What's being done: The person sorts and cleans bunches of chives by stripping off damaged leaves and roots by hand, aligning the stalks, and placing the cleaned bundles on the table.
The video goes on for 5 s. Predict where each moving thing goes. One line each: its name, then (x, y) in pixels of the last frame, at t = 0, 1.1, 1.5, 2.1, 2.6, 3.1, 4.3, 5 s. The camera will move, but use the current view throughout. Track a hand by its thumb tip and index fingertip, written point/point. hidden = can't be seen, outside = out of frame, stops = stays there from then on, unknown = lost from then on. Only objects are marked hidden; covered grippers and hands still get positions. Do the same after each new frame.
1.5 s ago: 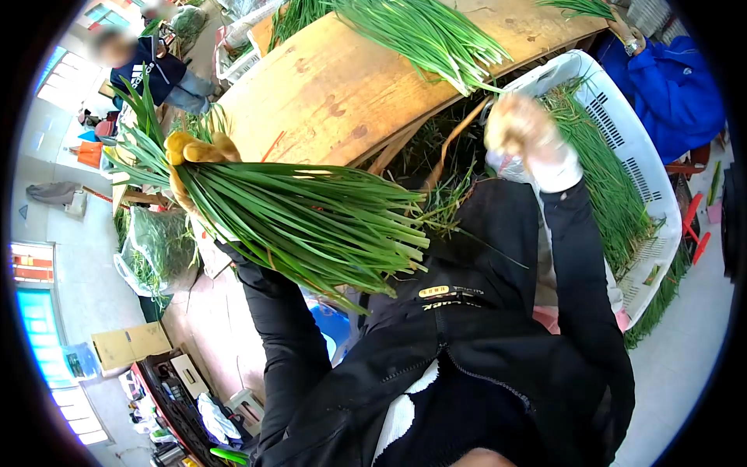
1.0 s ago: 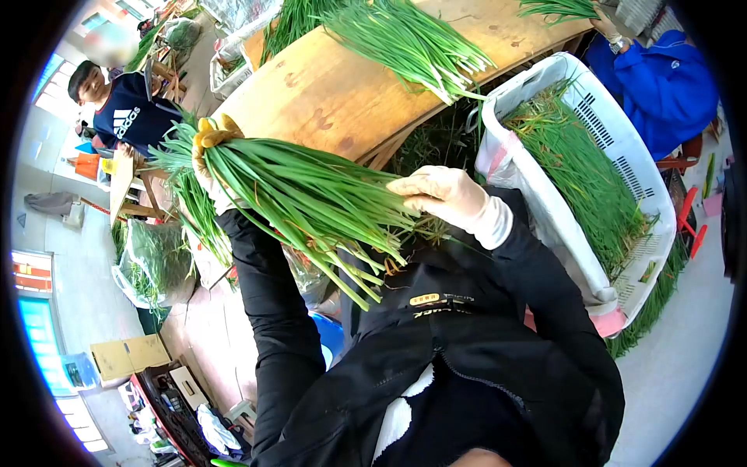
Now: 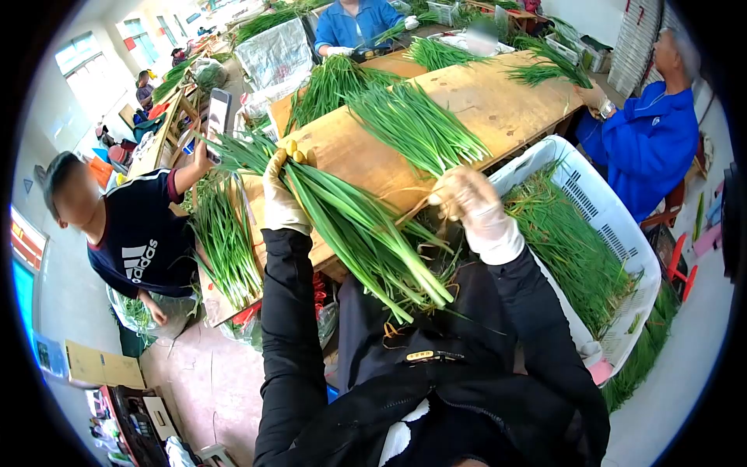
bunch of green chives: (341, 218) (364, 206) (356, 211) (352, 224) (361, 223) (354, 224) (355, 197) (350, 187)
left hand: (279, 154)/(288, 149) (369, 182)/(365, 177) (363, 188)/(364, 180) (313, 171)/(326, 163) (334, 172)/(347, 166) (294, 161)/(312, 156) (374, 195)/(379, 191) (292, 127)/(313, 120)
right hand: (459, 184)/(445, 192) (430, 290)/(437, 236) (447, 255)/(441, 232) (483, 226)/(479, 232) (430, 264)/(442, 240) (467, 233)/(467, 227) (421, 253)/(417, 262) (430, 250)/(422, 231)

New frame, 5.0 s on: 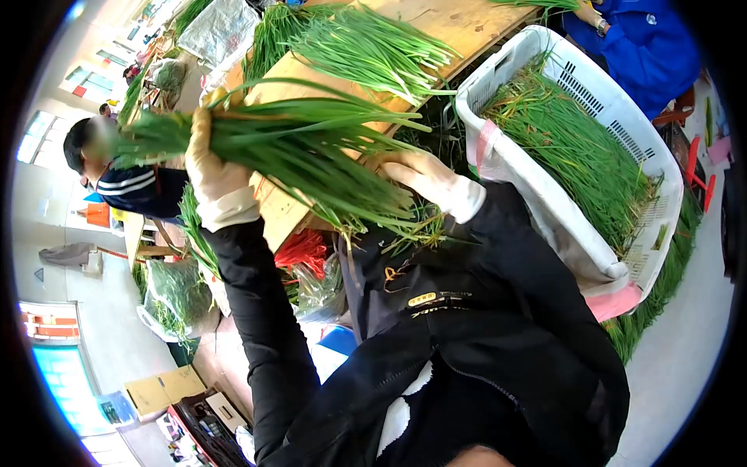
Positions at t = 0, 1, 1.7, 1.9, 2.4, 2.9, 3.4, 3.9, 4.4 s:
bunch of green chives: (280, 146) (302, 52) (295, 32) (282, 36) (286, 30) (265, 35) (277, 26) (265, 38) (276, 42)
left hand: (193, 116)/(215, 96) outside outside (179, 5)/outside outside outside unknown
right hand: (395, 187)/(382, 167) (390, 185)/(380, 196) (369, 131)/(372, 128) (382, 149)/(391, 151) (373, 146)/(368, 120) (445, 201)/(448, 192) (355, 119)/(340, 124) (407, 190)/(396, 134) (401, 124)/(381, 133)

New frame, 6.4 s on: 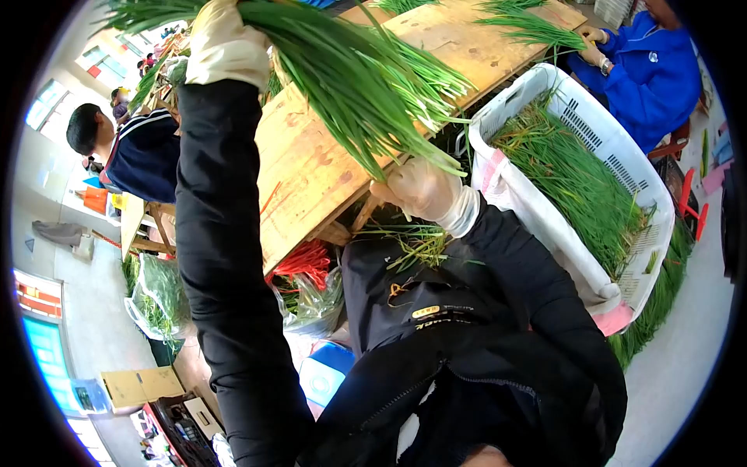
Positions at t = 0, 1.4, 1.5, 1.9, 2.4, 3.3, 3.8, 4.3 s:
bunch of green chives: (321, 64) (260, 175) (263, 191) (253, 233) (260, 241) (248, 179) (493, 79) (553, 142)
left hand: (243, 11)/outside (122, 159)/(125, 149) (125, 171)/(126, 159) (111, 218)/(112, 216) (136, 224)/(153, 238) (251, 171)/(262, 142) (497, 157)/(433, 31) (414, 211)/(408, 194)
right hand: (373, 188)/(391, 181) (419, 210)/(398, 201) (411, 236)/(399, 232) (430, 199)/(414, 175) (373, 159)/(361, 156) (456, 221)/(439, 172) (468, 74)/(478, 41) (599, 92)/(586, 67)

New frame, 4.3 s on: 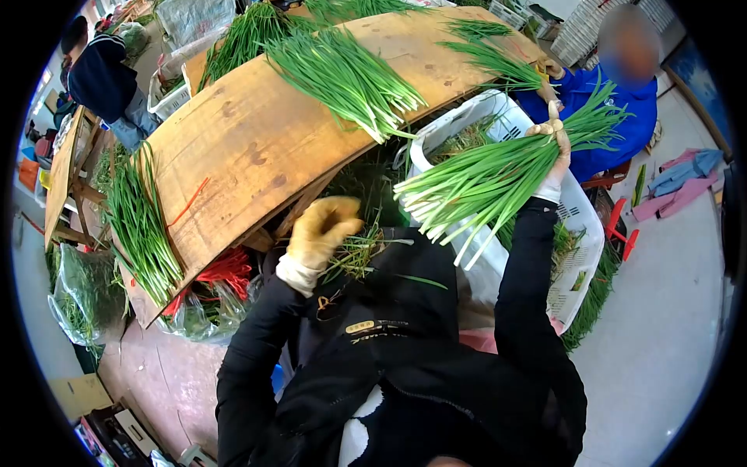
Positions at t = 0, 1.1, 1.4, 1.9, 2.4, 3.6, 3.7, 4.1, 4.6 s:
bunch of green chives: (504, 169) (495, 194) (489, 185) (467, 190) (456, 191) (384, 114) (335, 90) (258, 131) (277, 110)
left hand: (357, 227)/(351, 207) (357, 208)/(384, 197) (367, 225)/(368, 206) (376, 224)/(381, 209) (352, 228)/(362, 204) (339, 242)/(351, 219) (332, 213)/(343, 198) (308, 229)/(316, 228) (281, 170)/(271, 154)
right hand: (561, 131)/(552, 105) (556, 152)/(553, 122) (548, 140)/(541, 116) (526, 143)/(517, 119) (511, 144)/(501, 125) outside outside (279, 161)/(281, 115) (311, 148)/(295, 131)

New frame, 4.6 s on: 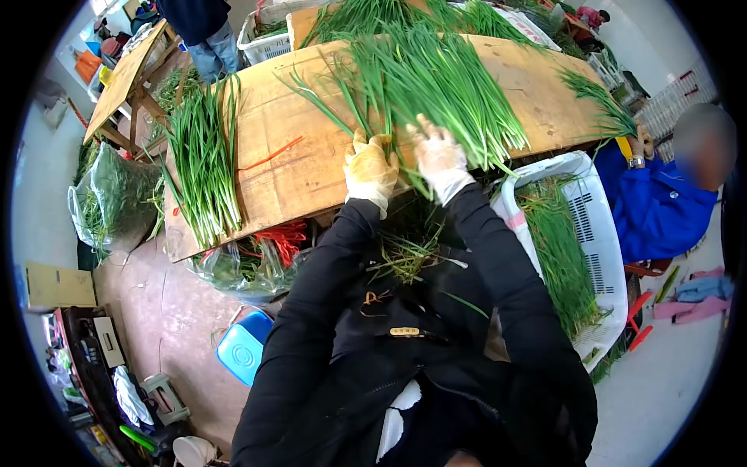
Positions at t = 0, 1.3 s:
bunch of green chives: (403, 99) (438, 111)
few loose chive stalks: (348, 123) (381, 186)
left hand: (388, 160)/(382, 141) (395, 220)/(400, 217)
right hand: (421, 149)/(411, 126) (404, 250)/(398, 258)

